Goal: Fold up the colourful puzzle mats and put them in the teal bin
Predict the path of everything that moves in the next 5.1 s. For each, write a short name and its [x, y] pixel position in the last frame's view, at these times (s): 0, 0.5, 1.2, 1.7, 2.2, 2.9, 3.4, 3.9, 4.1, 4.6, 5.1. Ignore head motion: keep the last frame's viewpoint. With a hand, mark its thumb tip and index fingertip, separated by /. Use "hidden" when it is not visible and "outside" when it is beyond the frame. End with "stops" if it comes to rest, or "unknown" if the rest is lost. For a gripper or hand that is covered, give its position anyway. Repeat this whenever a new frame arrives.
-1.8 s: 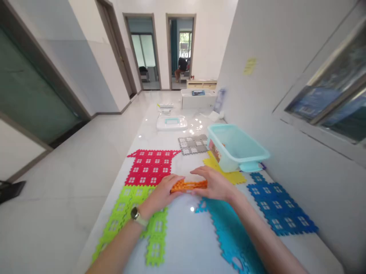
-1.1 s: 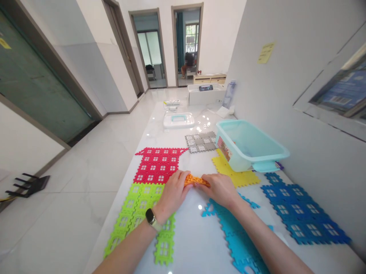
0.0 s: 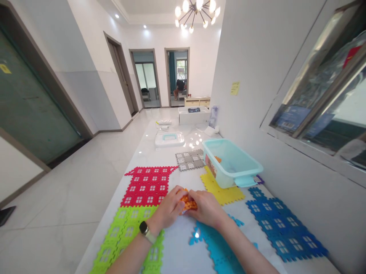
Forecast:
orange puzzle mat: [189, 202] [186, 201] [189, 196] [188, 196] [187, 197] [185, 192] [187, 199] [188, 202] [188, 205] [183, 194] [186, 200]
left hand: [189, 202]/[192, 199] [185, 208]/[189, 196] [180, 197]/[183, 187] [179, 197]/[183, 189] [180, 197]/[183, 189] [181, 198]/[184, 190] [185, 206]/[187, 191] [185, 207]/[190, 198] [186, 210]/[193, 202] [182, 198]/[185, 190] [186, 204]/[188, 191]
right hand: [187, 210]/[190, 202] [190, 211]/[185, 198] [207, 207]/[200, 189] [207, 208]/[199, 203] [207, 218]/[198, 211] [197, 202]/[202, 201] [190, 211]/[195, 205] [192, 214]/[194, 209] [193, 218]/[194, 211] [196, 206]/[203, 203] [189, 214]/[189, 196]

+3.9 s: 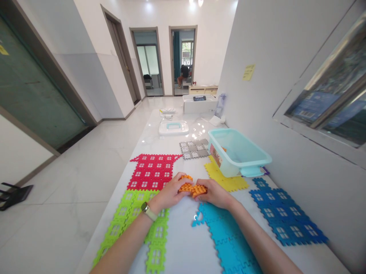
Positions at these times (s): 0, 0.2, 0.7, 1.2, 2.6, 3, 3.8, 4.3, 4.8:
orange puzzle mat: [192, 188] [192, 191] [186, 181] [190, 187] [190, 193] [190, 190] [246, 133] [234, 156] [238, 154]
light blue puzzle mat: [226, 236] [226, 236] [226, 236] [226, 236] [226, 236] [226, 236] [226, 236] [226, 236] [211, 243]
left hand: [189, 193]/[194, 184] [191, 196]/[197, 189] [186, 184]/[189, 177] [190, 190]/[192, 178] [194, 208]/[194, 177] [192, 207]/[184, 171] [197, 214]/[191, 176] [196, 235]/[203, 195] [193, 203]/[198, 180]
right hand: [195, 199]/[198, 195] [196, 203]/[198, 197] [200, 192]/[206, 190] [192, 199]/[193, 183] [186, 210]/[186, 175] [187, 203]/[186, 177] [235, 140]/[247, 125] [230, 163]/[231, 157] [242, 141]/[240, 137]

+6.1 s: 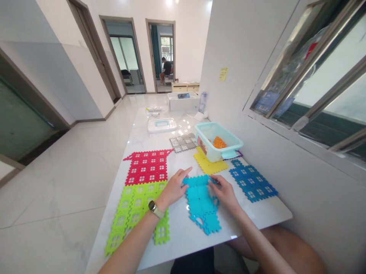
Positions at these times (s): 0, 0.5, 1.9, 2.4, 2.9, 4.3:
light blue puzzle mat: [202, 202] [209, 205] [217, 207] [217, 196] [213, 196] [214, 191]
left hand: [187, 185]/[192, 168] [198, 205]/[199, 185] [196, 201]/[202, 189] [198, 191]/[200, 184] [199, 208]/[201, 188] [199, 197]/[201, 185]
right hand: [211, 182]/[209, 177] [221, 195]/[210, 184] [208, 198]/[207, 185] [212, 191]/[208, 187] [210, 194]/[208, 187] [211, 197]/[209, 188]

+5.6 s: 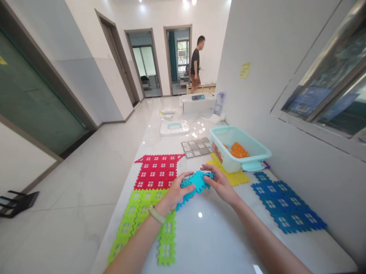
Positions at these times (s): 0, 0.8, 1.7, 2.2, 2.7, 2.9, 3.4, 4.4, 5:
light blue puzzle mat: [196, 183] [195, 194] [190, 178] [185, 174] [191, 176] [194, 177] [195, 178] [194, 184] [194, 187]
left hand: [197, 188]/[194, 175] [199, 192]/[198, 182] [188, 169]/[184, 167] [181, 167]/[183, 169] [190, 171]/[188, 168] [190, 171]/[193, 170] [195, 174]/[190, 167] [189, 170]/[187, 170] unknown
right hand: [204, 178]/[202, 169] [208, 179]/[207, 177] [205, 178]/[202, 178] [194, 193]/[196, 195] [207, 173]/[208, 169] [205, 177]/[203, 171] [205, 178]/[204, 169] [193, 191]/[196, 190] [196, 193]/[197, 186]

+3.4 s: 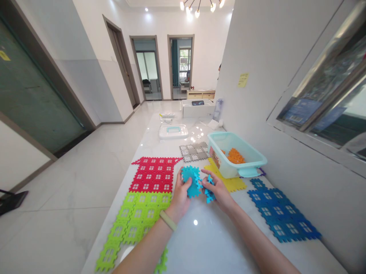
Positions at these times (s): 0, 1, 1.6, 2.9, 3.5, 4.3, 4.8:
light blue puzzle mat: [193, 181] [191, 187] [192, 190] [196, 189] [203, 190] [229, 151] [229, 151]
left hand: [193, 177]/[187, 170] [186, 172]/[185, 173] unknown
right hand: [203, 181]/[202, 172] [190, 194]/[193, 193] [193, 196]/[194, 188] [197, 180]/[196, 176] [197, 180]/[196, 180] [234, 148]/[231, 143] [201, 183]/[195, 183]

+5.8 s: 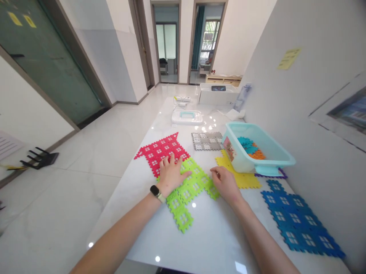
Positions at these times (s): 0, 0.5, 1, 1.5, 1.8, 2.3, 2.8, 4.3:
lime green puzzle mat: [188, 187] [188, 186] [186, 186] [180, 191] [180, 191] [175, 199] [179, 197] [180, 178]
red puzzle mat: [164, 151] [166, 150] [171, 149] [171, 152] [171, 152] [176, 154] [176, 154] [180, 155]
left hand: [192, 172]/[182, 158] [191, 170]/[182, 156] [174, 154]/[178, 152] [178, 158]/[180, 156] [178, 159]/[181, 158] [180, 163]/[183, 160] [167, 163]/[174, 158] [165, 174]/[172, 164]
right hand: [214, 173]/[210, 174] [209, 180]/[209, 181] [208, 177]/[207, 177] [210, 173]/[207, 169] [213, 172]/[209, 169] [208, 181]/[201, 172] [203, 180]/[197, 175] [206, 168]/[200, 166]

